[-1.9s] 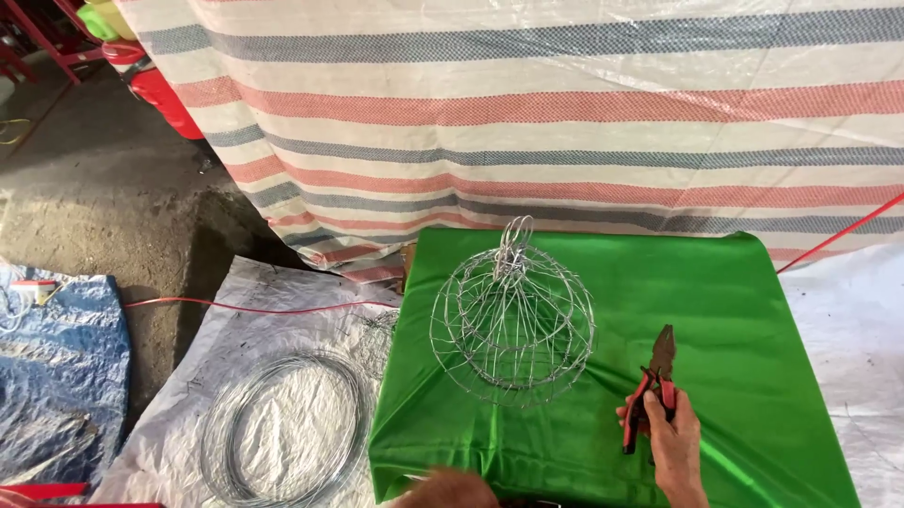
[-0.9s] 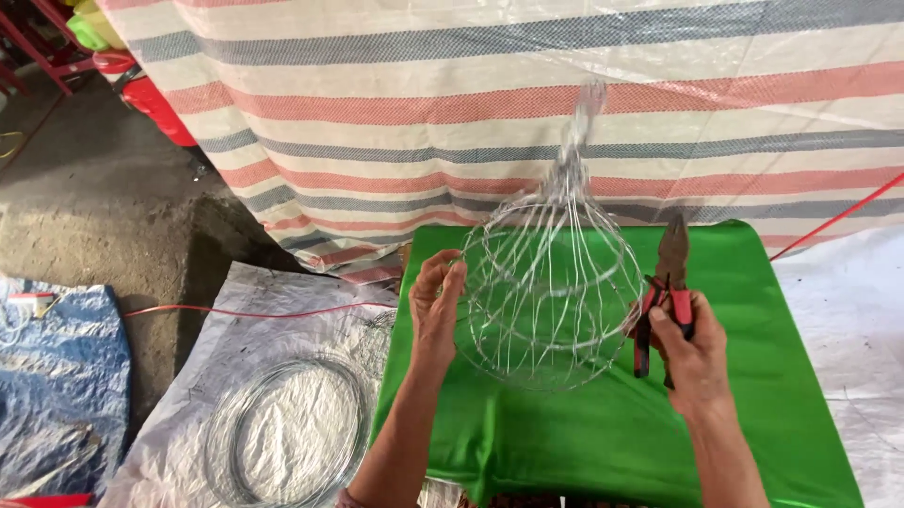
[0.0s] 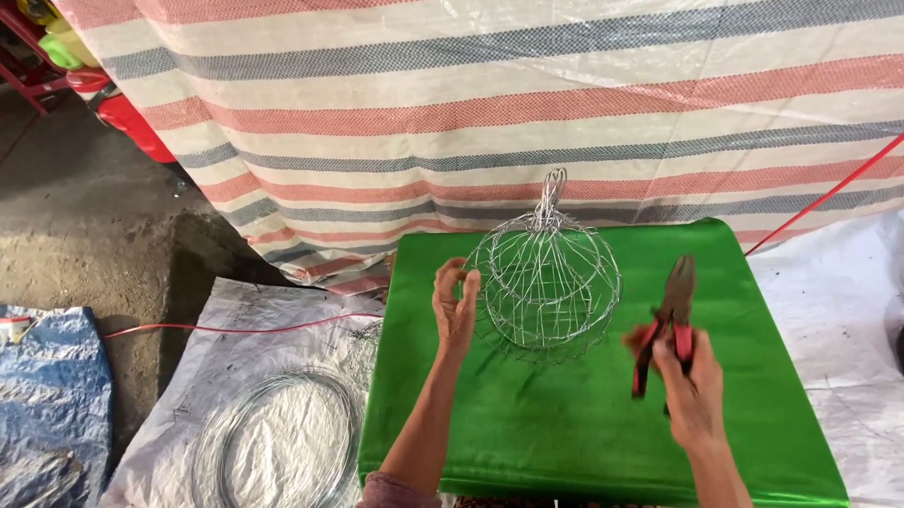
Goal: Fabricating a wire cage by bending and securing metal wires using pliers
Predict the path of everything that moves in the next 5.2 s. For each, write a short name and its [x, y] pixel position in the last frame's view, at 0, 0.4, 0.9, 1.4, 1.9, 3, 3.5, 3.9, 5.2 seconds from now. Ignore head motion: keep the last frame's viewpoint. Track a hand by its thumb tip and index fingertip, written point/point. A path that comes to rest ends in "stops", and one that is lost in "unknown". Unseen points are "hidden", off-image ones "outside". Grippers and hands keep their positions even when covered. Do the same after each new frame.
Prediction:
red and black pliers: [670, 325] [603, 419] [583, 385] [571, 367] [569, 365] [598, 392] [574, 396] [571, 391] [601, 395]
left hand: [476, 276]/[476, 284] [493, 358]/[493, 351] [546, 336]/[529, 322] [550, 332]/[544, 332] [541, 335]/[541, 334] [538, 335]/[518, 326] [530, 364]/[523, 342] [535, 352]/[545, 341] [539, 316]/[516, 293]
right hand: [658, 348]/[659, 336] [618, 460]/[597, 436] [605, 411]/[572, 400] [595, 395]/[565, 382] [592, 391]/[561, 377] [624, 427]/[594, 404] [597, 426]/[568, 417] [593, 418]/[566, 399] [612, 429]/[591, 407]

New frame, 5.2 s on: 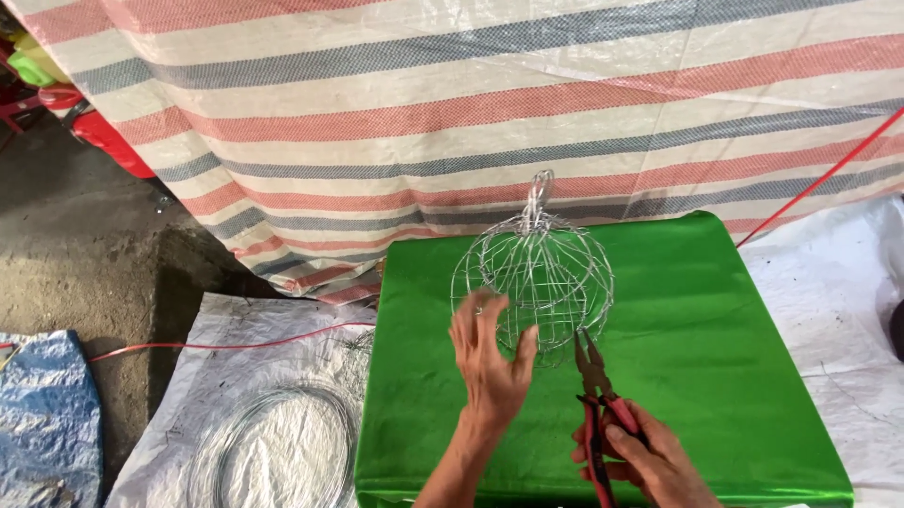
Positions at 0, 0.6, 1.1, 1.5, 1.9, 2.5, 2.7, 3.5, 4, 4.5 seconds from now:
red and black pliers: [599, 398] [568, 388] [575, 386] [579, 385] [574, 381] [586, 388] [600, 383] [587, 375] [596, 375] [600, 377]
left hand: [532, 322]/[508, 299] [574, 294]/[514, 242] [574, 292]/[516, 243] [573, 292]/[515, 243] [572, 293]/[514, 243] [572, 293]/[515, 245] [574, 294]/[515, 241] [588, 279]/[515, 223] stops
right hand: [611, 433]/[590, 410] [570, 416]/[556, 398] [578, 413]/[570, 404] [587, 417]/[571, 395] [579, 408]/[565, 395] [594, 420]/[577, 404] [604, 412]/[591, 401] [589, 404]/[576, 389] [593, 400]/[588, 396] [603, 403]/[594, 397]

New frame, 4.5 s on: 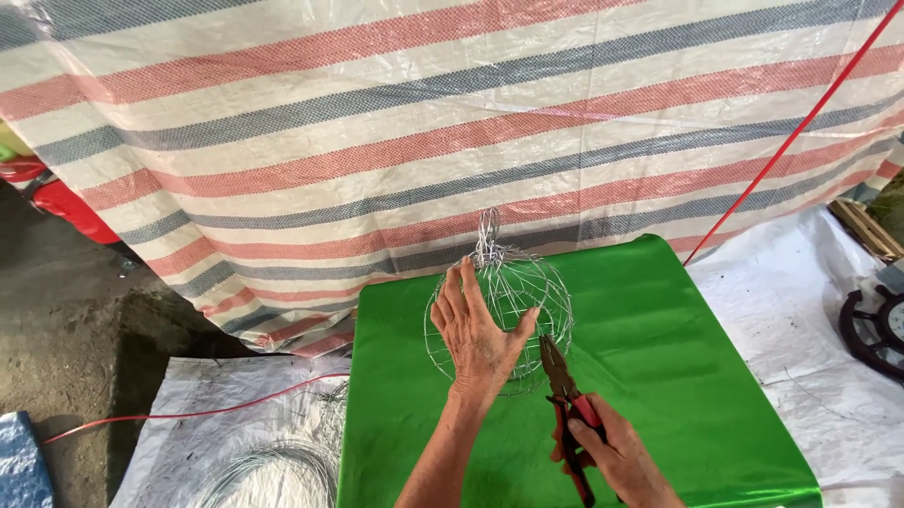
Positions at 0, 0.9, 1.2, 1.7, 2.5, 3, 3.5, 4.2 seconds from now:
silver wire cage with hook: [499, 316] [498, 316] [500, 313] [499, 319] [500, 319] [499, 319] [496, 317] [485, 296]
red and black pliers: [565, 399] [572, 355] [571, 347] [578, 351] [570, 349] [567, 345] [593, 366] [630, 370]
left hand: [539, 308]/[469, 262] [533, 284]/[466, 237] [523, 274]/[485, 243] [524, 281]/[486, 252] [521, 281]/[486, 254] [516, 281]/[483, 250] [505, 268]/[483, 251] [472, 248]/[439, 213]
right hand: [571, 425]/[562, 420] [580, 377]/[565, 369] [581, 367]/[567, 364] [583, 374]/[583, 370] [572, 370]/[571, 368] [571, 365]/[572, 363] [598, 389]/[591, 392] [637, 393]/[626, 393]

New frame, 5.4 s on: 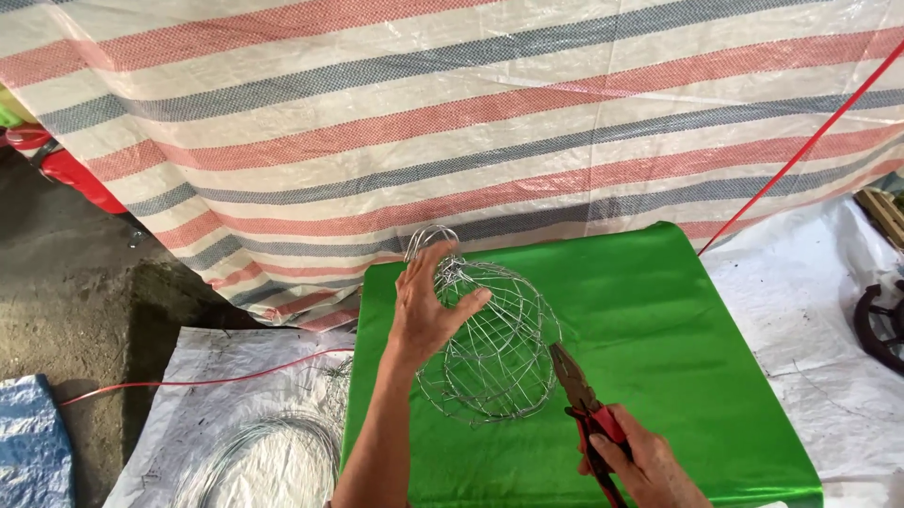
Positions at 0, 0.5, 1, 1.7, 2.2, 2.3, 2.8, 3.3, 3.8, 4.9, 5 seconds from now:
red and black pliers: [589, 411] [575, 400] [576, 400] [581, 398] [574, 385] [573, 385] [572, 385] [581, 384] [609, 407] [562, 431] [563, 432]
left hand: [489, 297]/[456, 248] [491, 288]/[477, 266] [491, 288]/[474, 269] [497, 286]/[481, 271] [499, 287]/[479, 279] [498, 286]/[477, 282] [496, 286]/[476, 269] [494, 285]/[475, 273] [484, 278]/[455, 247] [518, 334]/[441, 295] [528, 338]/[440, 292]
right hand: [596, 441]/[588, 432] [580, 430]/[576, 422] [582, 426]/[578, 427] [588, 427]/[585, 419] [581, 419]/[585, 401] [580, 419]/[582, 402] [576, 414]/[578, 406] [586, 409]/[586, 397] [616, 436]/[614, 430] [572, 466]/[559, 451] [571, 466]/[559, 457]

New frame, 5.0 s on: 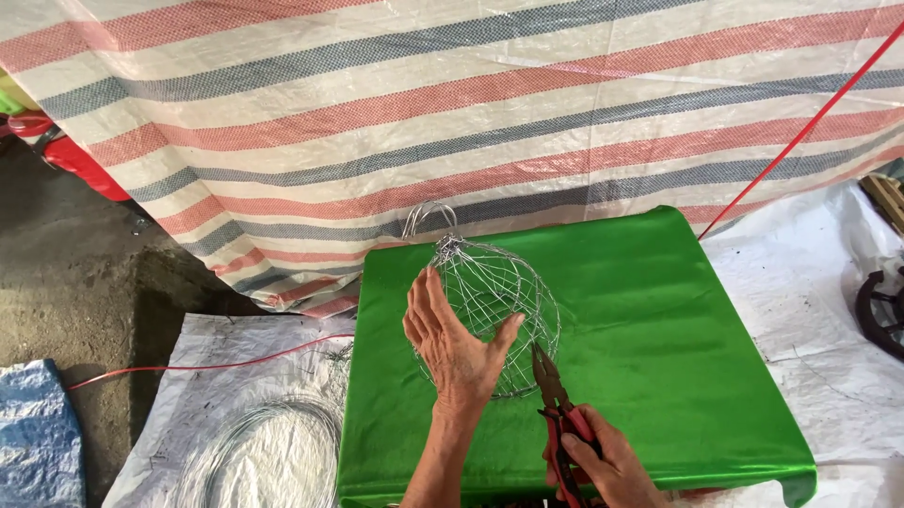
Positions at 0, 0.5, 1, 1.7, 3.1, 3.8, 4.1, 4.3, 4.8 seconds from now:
silver wire cage with hook: [486, 313] [485, 310] [481, 310] [482, 313] [471, 287] [512, 272] stops
red and black pliers: [558, 409] [565, 422] [570, 424] [598, 395] [568, 280] [635, 341] [602, 404] [571, 418] [542, 398]
left hand: [523, 315]/[435, 270] [521, 306]/[436, 264] [521, 302]/[439, 262] [492, 328]/[413, 299] [390, 279]/[402, 304] [428, 246]/[430, 251] [443, 253]/[450, 263] [414, 292]/[413, 280] [516, 356]/[510, 354]
right hand: [566, 442]/[554, 433] [576, 457]/[562, 437] [575, 463]/[566, 443] [599, 416]/[591, 410] [562, 303]/[565, 296] [628, 366]/[629, 350] [607, 439]/[591, 417] [580, 454]/[560, 435] [561, 425]/[535, 411]

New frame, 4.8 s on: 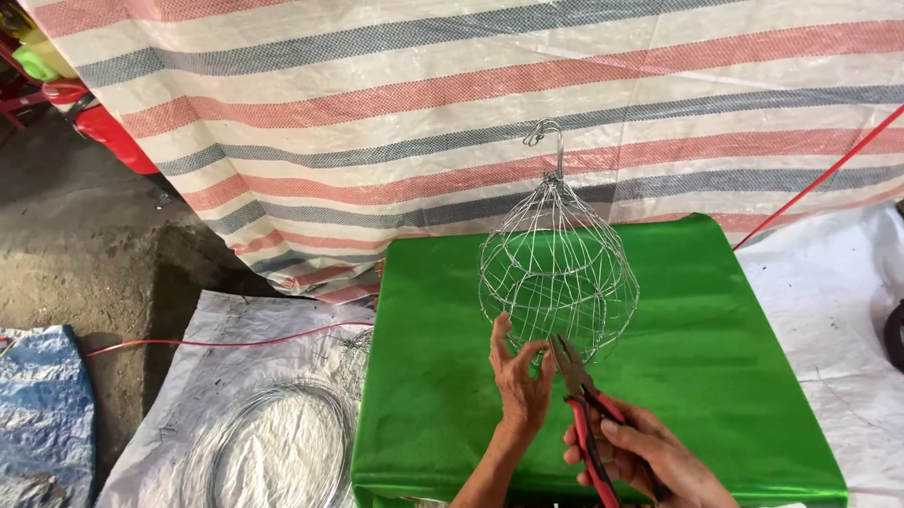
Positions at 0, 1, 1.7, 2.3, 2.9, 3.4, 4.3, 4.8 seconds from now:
red and black pliers: [585, 398] [590, 375] [583, 377] [583, 396] [589, 387] [586, 400] [613, 405] [597, 396]
left hand: [555, 353]/[549, 351] [557, 351]/[550, 359] [553, 353]/[549, 354] [554, 359]/[553, 357] [551, 356]/[553, 344] [556, 356]/[553, 348] [569, 354]/[563, 337] [563, 351]/[561, 348]
right hand: [606, 426]/[575, 410] [608, 400]/[588, 383] [597, 401]/[582, 390] [601, 414]/[582, 398] [609, 404]/[596, 405] [605, 425]/[582, 406] [631, 428]/[607, 415] [615, 420]/[594, 401]

